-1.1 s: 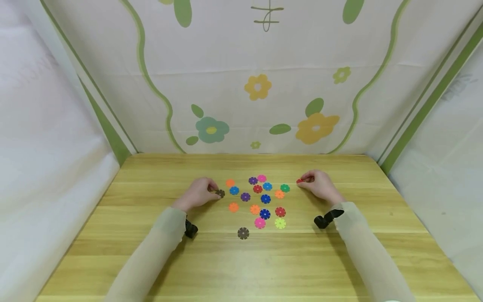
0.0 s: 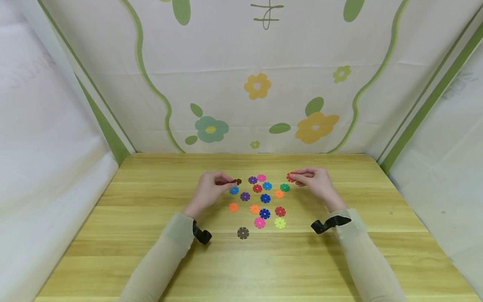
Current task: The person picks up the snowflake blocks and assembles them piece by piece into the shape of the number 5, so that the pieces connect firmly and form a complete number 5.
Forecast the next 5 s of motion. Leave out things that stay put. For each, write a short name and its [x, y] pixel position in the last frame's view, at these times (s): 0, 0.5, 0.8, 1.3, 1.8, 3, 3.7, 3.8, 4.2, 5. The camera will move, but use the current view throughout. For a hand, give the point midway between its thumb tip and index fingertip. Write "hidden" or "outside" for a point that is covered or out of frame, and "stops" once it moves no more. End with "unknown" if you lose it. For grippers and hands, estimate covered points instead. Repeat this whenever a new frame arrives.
brown snowflake block: [237, 182] [242, 184] [247, 184] [250, 187] [251, 188] [253, 190] [256, 190] [257, 190] [257, 190] [261, 190]
red snowflake block: [291, 177] [280, 179] [273, 183] [267, 186] [265, 188] [263, 190] [263, 192] [263, 192] [264, 191] [268, 192]
left hand: [234, 185] [239, 188] [244, 188] [251, 190] [252, 191] [254, 193] [255, 193] [256, 193] [255, 192] [235, 207]
right hand: [293, 175] [283, 177] [276, 181] [269, 184] [266, 186] [263, 187] [261, 194] [261, 195] [262, 195] [265, 195]

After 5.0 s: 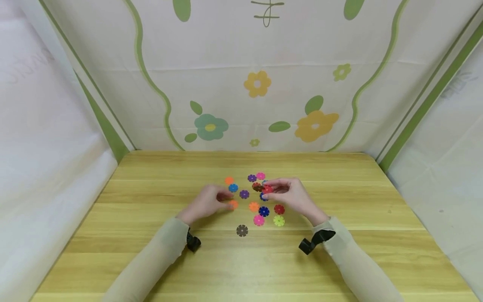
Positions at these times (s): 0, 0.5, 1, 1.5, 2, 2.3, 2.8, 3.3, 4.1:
orange snowflake block: [233, 205] [232, 204] [232, 202] [236, 195] [238, 193] [239, 190] [244, 191] [246, 191] [248, 193]
left hand: [234, 204] [233, 207] [234, 205] [235, 197] [238, 191] [239, 189] [242, 189] [244, 190] [246, 191]

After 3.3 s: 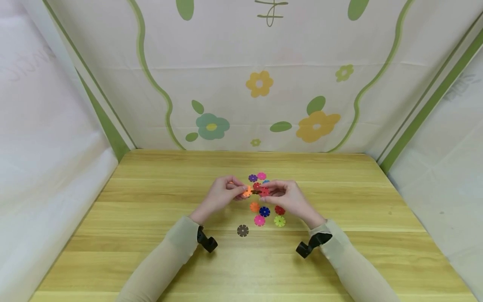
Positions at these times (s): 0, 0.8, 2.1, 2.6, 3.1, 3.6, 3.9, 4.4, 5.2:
red snowflake block: [265, 192] hidden [269, 191] [272, 188] stops
orange snowflake block: [248, 191] [249, 193] [253, 190] [254, 186] stops
left hand: [245, 190] [247, 191] [249, 189] [237, 177] [231, 185] [234, 189] stops

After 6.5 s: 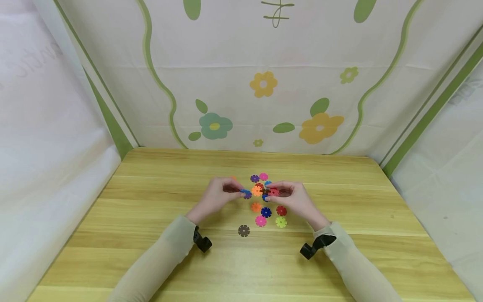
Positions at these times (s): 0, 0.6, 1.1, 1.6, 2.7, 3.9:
right hand: [268, 194] [266, 197] [262, 197] [259, 199] stops

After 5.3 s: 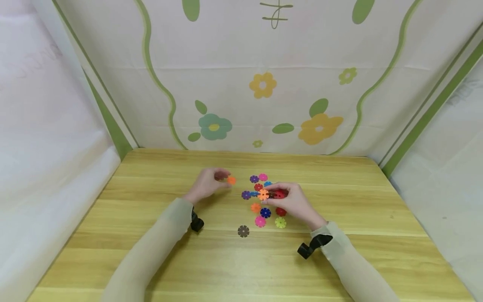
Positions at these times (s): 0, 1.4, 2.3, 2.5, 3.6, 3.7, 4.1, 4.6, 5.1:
orange snowflake block: [232, 180] [231, 179] [235, 182] [236, 184] [244, 192] [245, 192] [245, 192] [246, 193] [249, 195]
left hand: [230, 181] [231, 181] [235, 182] [236, 184] [244, 191] [244, 192] [245, 193] stops

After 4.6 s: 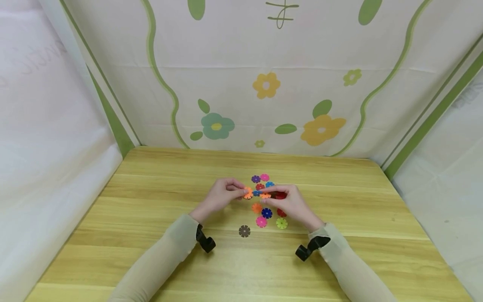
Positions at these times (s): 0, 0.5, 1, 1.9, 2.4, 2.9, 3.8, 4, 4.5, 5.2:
light blue snowflake block: [257, 193] [259, 195] [260, 195] [260, 193] [263, 190] [266, 189] [266, 189] [266, 190] [266, 189] [268, 186]
orange snowflake block: [248, 193] [250, 195] [251, 195] [252, 193] [254, 189] [257, 188] [257, 189] [257, 189] [257, 189] [260, 184]
left hand: [247, 192] [250, 195] [250, 195] [251, 189] [243, 182] [246, 190] [248, 197] [248, 197] [247, 198] [252, 197]
right hand: [261, 197] [263, 197] [263, 197] [263, 195] [266, 193] [268, 192] stops

